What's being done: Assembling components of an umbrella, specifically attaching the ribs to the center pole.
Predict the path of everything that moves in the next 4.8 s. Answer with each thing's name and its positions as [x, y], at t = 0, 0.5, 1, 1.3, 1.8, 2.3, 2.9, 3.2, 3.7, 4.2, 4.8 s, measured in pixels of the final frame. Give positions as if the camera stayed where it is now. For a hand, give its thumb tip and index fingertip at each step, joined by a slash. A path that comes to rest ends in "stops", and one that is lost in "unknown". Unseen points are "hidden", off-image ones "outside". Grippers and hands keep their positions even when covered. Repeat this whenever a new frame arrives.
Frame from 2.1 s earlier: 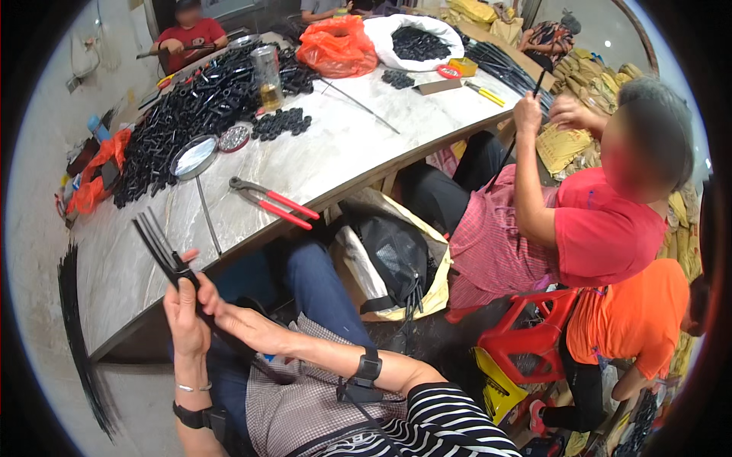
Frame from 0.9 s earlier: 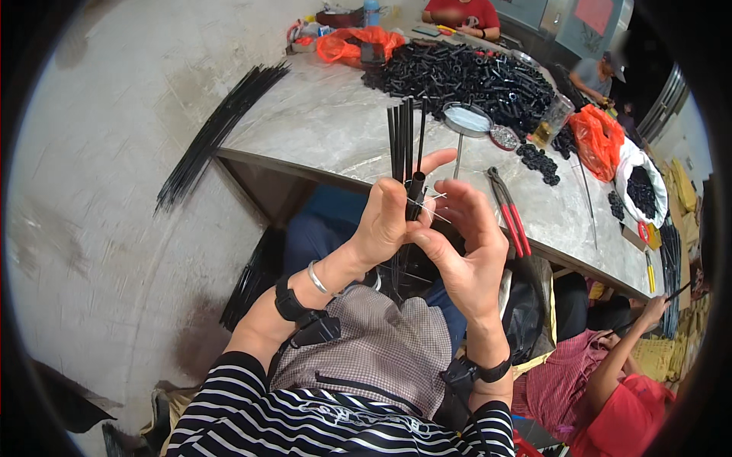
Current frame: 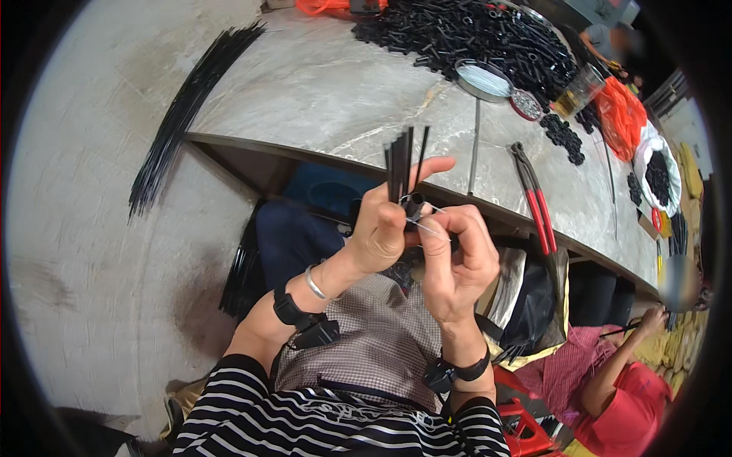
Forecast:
black umbrella rib bundle: [406, 211] [395, 197] [406, 181] [401, 188] [408, 185] [416, 196] [431, 203] [382, 195] [403, 169] [447, 232] [441, 223]
red-handled pliers: [534, 197] [526, 188] [491, 233] [459, 238] [459, 226] [452, 264] [466, 276] [444, 267] [489, 279] [468, 308] [458, 292]
left hand: [387, 217]/[442, 169] [409, 204]/[407, 211] [401, 153]/[424, 184] [385, 162]/[425, 194] [398, 162]/[436, 184] [407, 183]/[439, 197] [453, 215]/[451, 211] [366, 174]/[400, 174] [401, 153]/[419, 165] [431, 225]/[465, 249] [433, 215]/[459, 242]
right hand: [427, 222]/[432, 224] [521, 203]/[540, 197] [493, 265]/[490, 240] [473, 272]/[470, 240] [486, 258]/[486, 221] [449, 305]/[465, 278] [461, 330]/[460, 288] [416, 313]/[439, 300] [472, 307]/[470, 295] [465, 361]/[447, 324] [457, 331]/[440, 311]

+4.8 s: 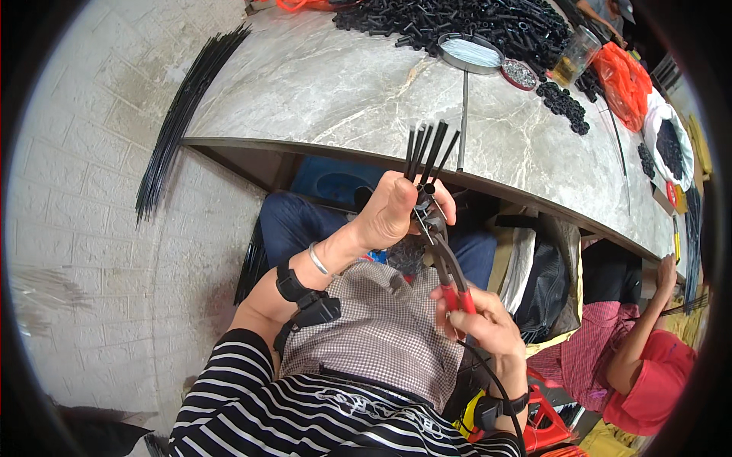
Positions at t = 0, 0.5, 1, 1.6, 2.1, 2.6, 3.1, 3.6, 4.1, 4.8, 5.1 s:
black umbrella rib bundle: [419, 200] [418, 202] [418, 196] [420, 204] [399, 177] [401, 184] [408, 189] [373, 172] [362, 192] [426, 216] [412, 204]
red-handled pliers: [450, 274] [450, 292] [446, 272] [448, 277] [440, 259] [440, 274] [441, 276] [498, 192] [516, 135] [522, 156] [522, 156]
left hand: [399, 191]/[446, 220] [395, 201]/[440, 227] [399, 190]/[435, 225] [407, 210]/[432, 227] [380, 151]/[440, 179] [390, 175]/[431, 207] [396, 190]/[426, 221] [343, 135]/[426, 158] [306, 167]/[417, 212] [437, 239]/[414, 115] [418, 184]/[413, 125]
right hand: [451, 317]/[434, 295] [447, 352]/[433, 321] [446, 303]/[455, 258] [449, 304]/[454, 278] [453, 280]/[429, 269] [456, 289]/[426, 288] [452, 296]/[427, 303] [497, 224]/[503, 205] [476, 194]/[511, 146] [401, 263]/[399, 268] [397, 253]/[393, 238]

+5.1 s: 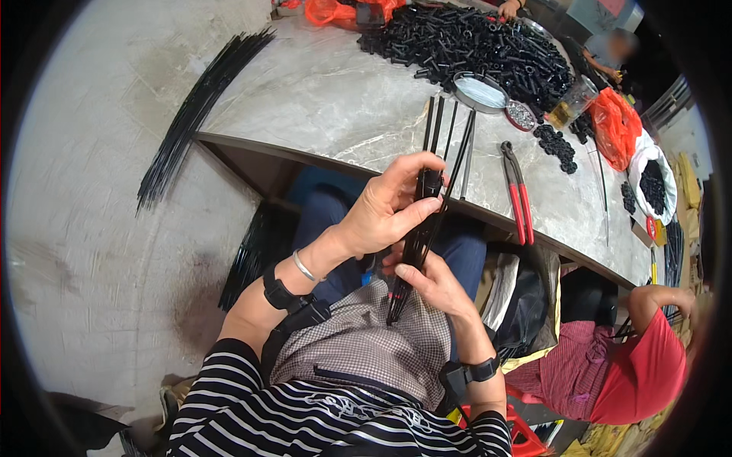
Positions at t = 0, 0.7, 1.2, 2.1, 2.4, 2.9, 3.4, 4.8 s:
black umbrella rib bundle: [421, 223] [437, 205] [428, 199] [426, 206] [435, 220] [421, 241] [423, 215] [424, 232]
black plastic umbrella runner: hidden hidden hidden hidden [543, 122] [514, 203] [463, 153] [458, 175]
left hand: [431, 206]/[434, 156] [442, 212]/[437, 188] [428, 206]/[421, 185] [429, 213]/[421, 193] [436, 218]/[429, 199] [440, 231]/[431, 209] [443, 211]/[438, 151] [443, 225]/[440, 185]
right hand: [401, 266]/[396, 252] [458, 187]/[435, 159] [498, 131]/[488, 107] [539, 87]/[542, 84] [561, 116]/[550, 106] [551, 199]/[535, 181] [480, 147]/[485, 136] [470, 158]/[468, 154]

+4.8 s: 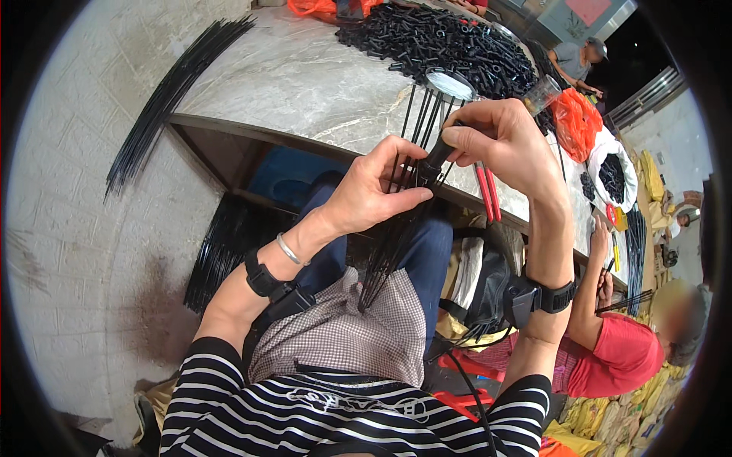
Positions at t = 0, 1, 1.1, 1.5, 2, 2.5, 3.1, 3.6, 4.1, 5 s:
black umbrella rib bundle: [406, 206] [424, 216] [426, 217] stops
left hand: [424, 199]/[421, 162] [432, 188]/[435, 158] [432, 185]/[436, 155] [434, 188]/[437, 152] [430, 194]/[426, 157] [440, 181]/[449, 155] [443, 178]/[446, 159] [434, 182]/[441, 160] [435, 180]/[444, 159] [430, 183]/[441, 161]
right hand: [453, 135]/[449, 133] [441, 197]/[445, 164] [441, 194]/[445, 166] [439, 191]/[444, 171] [439, 194]/[447, 172] [441, 194]/[448, 186] stops

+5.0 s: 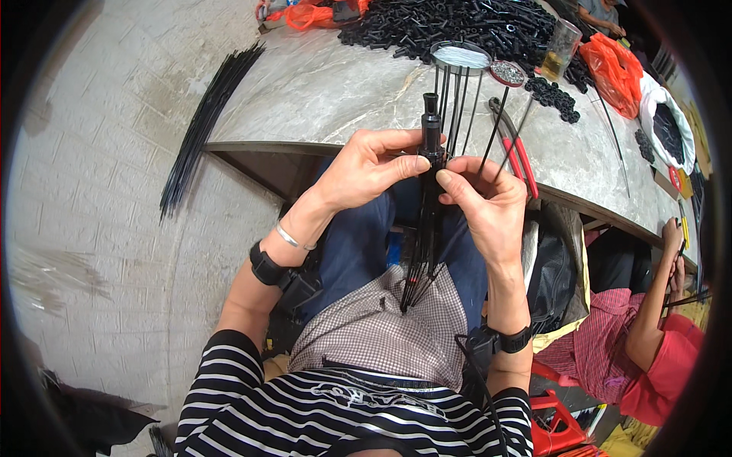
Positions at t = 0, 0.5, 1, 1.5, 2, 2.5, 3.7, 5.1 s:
black umbrella rib bundle: [431, 208] [436, 206] [437, 204] [434, 199] [436, 203] [437, 206] [425, 173] [447, 173]
black plastic umbrella runner: [431, 129] [439, 130] [445, 133] [436, 132] [438, 131] [437, 133] [404, 100] hidden
left hand: [425, 166]/[437, 139] [432, 168]/[445, 141] [437, 166]/[447, 145] [429, 165]/[439, 140] [432, 165]/[443, 144] [431, 169]/[445, 146] [401, 121]/[411, 110] [440, 146]/[445, 131]
right hand: [444, 174]/[447, 167] [471, 150]/[487, 117] [440, 117]/[449, 116] [435, 120]/[443, 113] [448, 181]/[454, 171] [451, 178]/[452, 171] [438, 160]/[441, 155] [473, 163]/[468, 157]

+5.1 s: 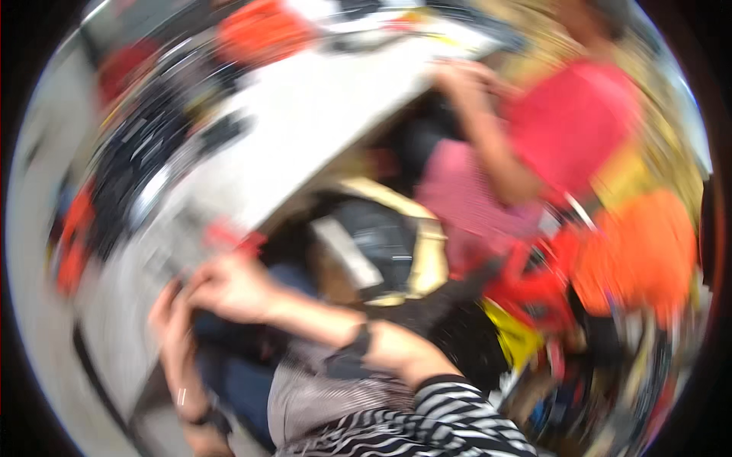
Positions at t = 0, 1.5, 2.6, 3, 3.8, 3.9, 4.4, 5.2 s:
black umbrella rib bundle: [204, 311] [215, 330] [211, 353] [213, 355] [223, 337] [225, 337] [227, 345] [224, 380]
black plastic umbrella runner: hidden [169, 291] [161, 320] [166, 335] [174, 296] [172, 297] [174, 303] [164, 342]
left hand: [185, 297]/[181, 278] [187, 313]/[181, 290] [185, 344]/[178, 318] [193, 362]/[185, 333] [191, 328]/[157, 296] [193, 328]/[158, 298] [197, 332]/[177, 305] [191, 368]/[171, 342]
right hand: [196, 297]/[194, 292] [197, 314]/[198, 306] [194, 335]/[192, 328] [201, 336]/[191, 282] [212, 339]/[208, 333] [213, 331]/[214, 327] [212, 338]/[207, 319] [202, 366]/[197, 359]

